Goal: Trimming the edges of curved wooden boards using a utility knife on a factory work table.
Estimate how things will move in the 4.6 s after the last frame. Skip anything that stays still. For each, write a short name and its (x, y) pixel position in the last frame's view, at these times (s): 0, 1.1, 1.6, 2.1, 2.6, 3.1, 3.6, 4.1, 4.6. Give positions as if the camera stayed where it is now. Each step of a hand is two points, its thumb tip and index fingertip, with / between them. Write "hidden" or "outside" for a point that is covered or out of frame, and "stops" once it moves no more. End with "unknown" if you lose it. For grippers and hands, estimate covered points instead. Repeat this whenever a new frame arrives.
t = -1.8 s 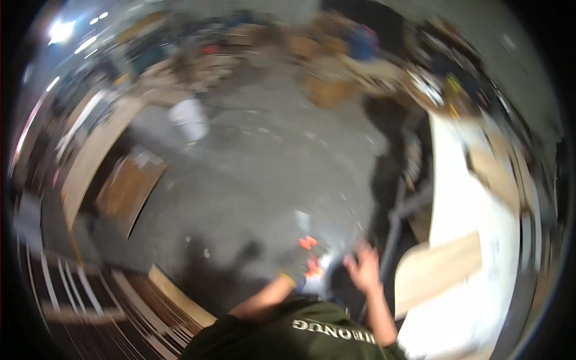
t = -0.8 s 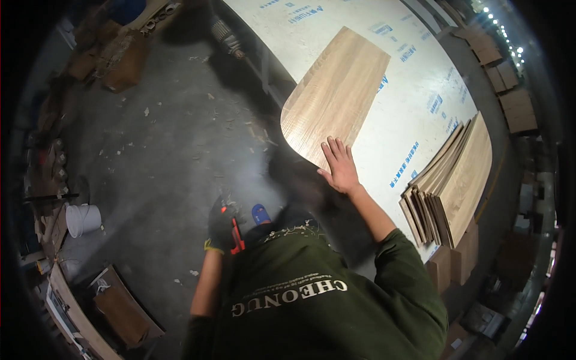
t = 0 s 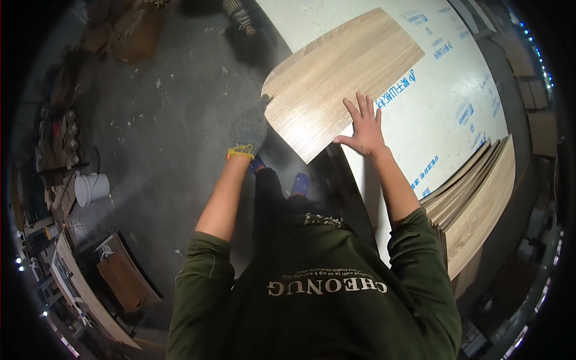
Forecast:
orange and black utility knife: (256, 121) (283, 141) (295, 159) (274, 206) (251, 223) (285, 139) (295, 157) (294, 178) (269, 216)
left hand: (261, 119)/(266, 102) (290, 154)/(289, 141) (293, 168)/(297, 159) (302, 194)/(306, 189) (260, 191)/(256, 176) (288, 148)/(292, 129) (297, 167)/(304, 151) (297, 190)/(298, 177) (272, 204)/(276, 209)
right hand: (333, 143)/(347, 100) (336, 142)/(350, 99) (333, 143)/(349, 99) (312, 156)/(327, 111) (311, 167)/(306, 144) (333, 145)/(339, 110) unknown

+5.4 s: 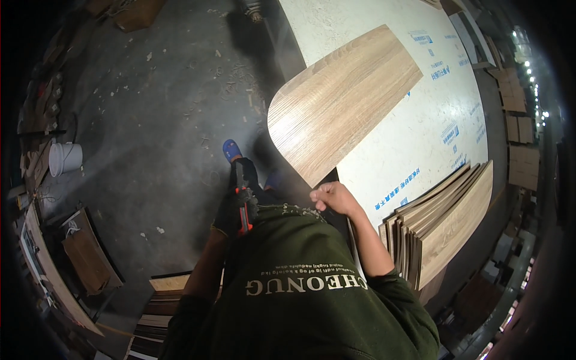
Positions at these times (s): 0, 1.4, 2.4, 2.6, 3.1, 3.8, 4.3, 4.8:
orange and black utility knife: (242, 202) (252, 127) (286, 160) (261, 153) (236, 191) (243, 192) (274, 164) (263, 153)
wooden board with rounded corner: (342, 101) (344, 93) (336, 90) stops
left hand: (246, 193)/(248, 194) (270, 124)/(282, 112) (288, 174)/(290, 168) (279, 155)/(278, 151) (250, 176)/(249, 164) (245, 203)/(237, 185) (274, 170)/(275, 152) (270, 157)/(268, 143)
right hand: (310, 193)/(315, 201) (332, 137)/(337, 115) (326, 125)/(333, 103) (326, 125)/(333, 104) (291, 144)/(301, 110) (300, 161)/(299, 125) (322, 130)/(326, 109) (321, 130)/(326, 109)

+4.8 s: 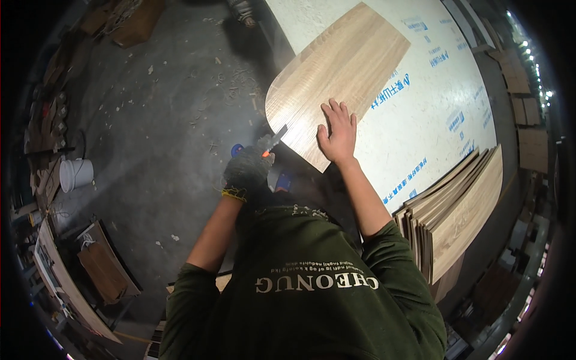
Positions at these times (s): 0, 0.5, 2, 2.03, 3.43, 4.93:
orange and black utility knife: (265, 155) (237, 126) (263, 147) (271, 143) (232, 97) (223, 77)
wooden board with rounded corner: (335, 84) (335, 84) (334, 120) (333, 120) (335, 105) (337, 141)
left hand: (273, 159)/(270, 145) (245, 126)/(236, 116) (268, 149)/(265, 144) (273, 145)/(270, 142) (235, 70)/(238, 73) (249, 66)/(249, 66)
right hand: (321, 127)/(325, 106) (290, 144)/(293, 110) (317, 173)/(322, 141) (317, 168)/(329, 138) (298, 112)/(289, 83) (246, 88)/(253, 69)

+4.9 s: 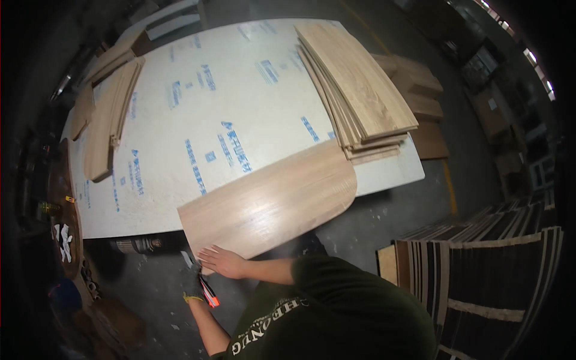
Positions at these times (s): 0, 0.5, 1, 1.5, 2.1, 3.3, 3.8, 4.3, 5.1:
orange and black utility knife: (203, 284) (197, 298) (161, 281) (164, 267) (203, 294) (247, 248) (323, 223) (336, 171) (134, 199)
wooden board with rounded corner: (272, 205) (249, 217) (218, 193) (220, 197) (246, 207) (282, 133) (357, 118) (348, 88) (360, 75)
left hand: (197, 264)/(197, 262) (187, 276)/(183, 271) (137, 262)/(134, 253) (139, 246)/(139, 245) (179, 278)/(176, 273) (227, 217)/(226, 215) (334, 176)/(315, 160) (352, 129)/(337, 122) (115, 190)/(116, 190)
right hand: (217, 271)/(201, 262) (263, 245)/(244, 236) (169, 240)/(173, 229) (236, 198)/(232, 185) (296, 189)/(296, 188) (312, 148)/(310, 139) (396, 169)/(401, 158) (402, 129)/(401, 121) (205, 208)/(203, 204)

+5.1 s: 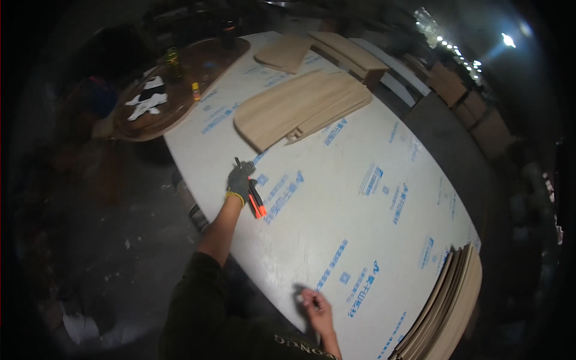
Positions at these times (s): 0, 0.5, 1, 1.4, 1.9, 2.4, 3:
orange and black utility knife: (252, 193) (264, 227) (225, 303) (224, 354) (230, 358) (244, 357) outside
wooden board with rounded corner: (290, 106) (283, 137) (291, 240) (324, 284) (318, 291) (308, 291) (293, 284)
left hand: (249, 163)/(248, 162) (266, 198)/(263, 200) (230, 306)/(228, 300) (242, 336)/(241, 332) (228, 351)/(236, 345) (251, 359)/(249, 349) outside/(266, 350)
right hand: (303, 300)/(303, 292) (310, 227)/(310, 223) (293, 276)/(295, 272) (307, 331)/(326, 312) (281, 350)/(280, 330) (277, 350)/(273, 328) (313, 306)/(318, 290)

